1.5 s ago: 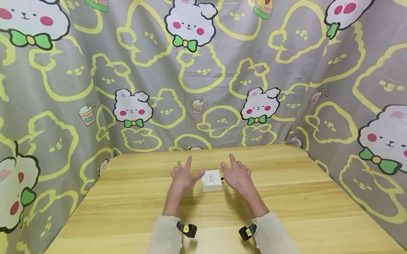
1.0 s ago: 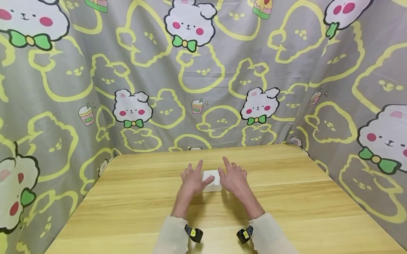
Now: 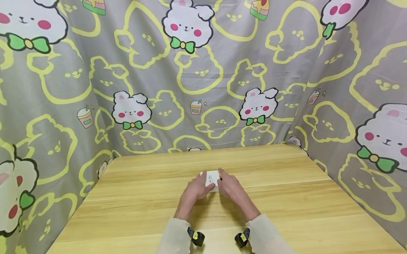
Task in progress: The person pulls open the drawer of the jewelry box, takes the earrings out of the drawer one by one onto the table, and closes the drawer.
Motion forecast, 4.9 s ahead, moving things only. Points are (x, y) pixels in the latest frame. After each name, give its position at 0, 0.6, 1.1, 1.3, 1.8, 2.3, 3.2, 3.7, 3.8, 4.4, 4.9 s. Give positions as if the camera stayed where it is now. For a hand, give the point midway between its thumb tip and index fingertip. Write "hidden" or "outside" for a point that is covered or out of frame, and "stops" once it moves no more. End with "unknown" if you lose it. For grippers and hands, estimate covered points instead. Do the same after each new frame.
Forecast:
right hand: (220, 175) (217, 179) (216, 180) (219, 179) (219, 186) (219, 185) (219, 185) (221, 185) stops

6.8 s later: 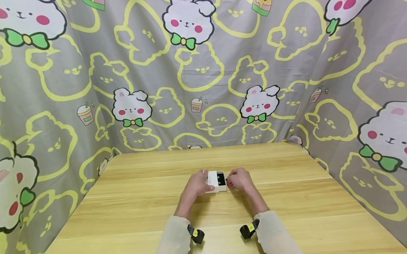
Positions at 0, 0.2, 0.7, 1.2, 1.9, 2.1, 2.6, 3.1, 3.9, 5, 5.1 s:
right hand: (229, 183) (230, 183) (230, 182) (230, 182) (233, 182) (233, 182) (232, 182) (232, 180) (223, 172) (221, 176) (221, 177)

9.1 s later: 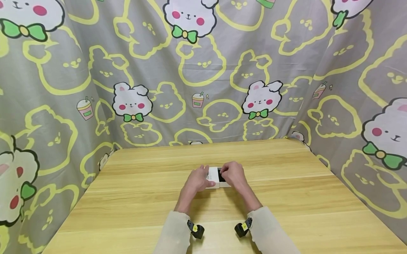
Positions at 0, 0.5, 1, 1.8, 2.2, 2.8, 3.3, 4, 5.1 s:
small silver earring: (221, 172) (222, 170) (225, 169) (229, 167) (233, 166) (239, 167) (242, 168) (247, 170) (250, 175)
right hand: (224, 176) (225, 174) (226, 172) (232, 168) (236, 167) (242, 168) (245, 170) (250, 172) (252, 174)

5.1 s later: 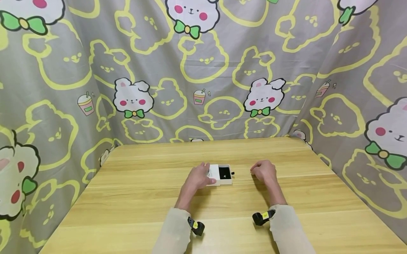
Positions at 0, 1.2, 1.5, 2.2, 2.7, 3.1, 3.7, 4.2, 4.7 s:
right hand: (253, 173) (253, 173) (253, 173) (252, 168) (248, 165) (243, 166) (239, 166) (235, 167) (231, 170)

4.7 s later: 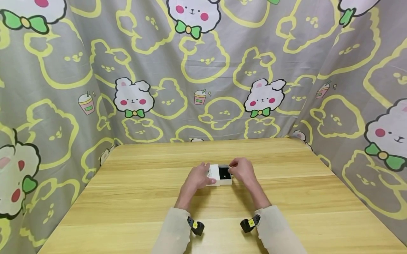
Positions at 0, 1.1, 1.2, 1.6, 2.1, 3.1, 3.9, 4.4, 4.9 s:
right hand: (231, 170) (234, 173) (234, 174) (236, 176) (236, 177) (231, 172) (225, 177) stops

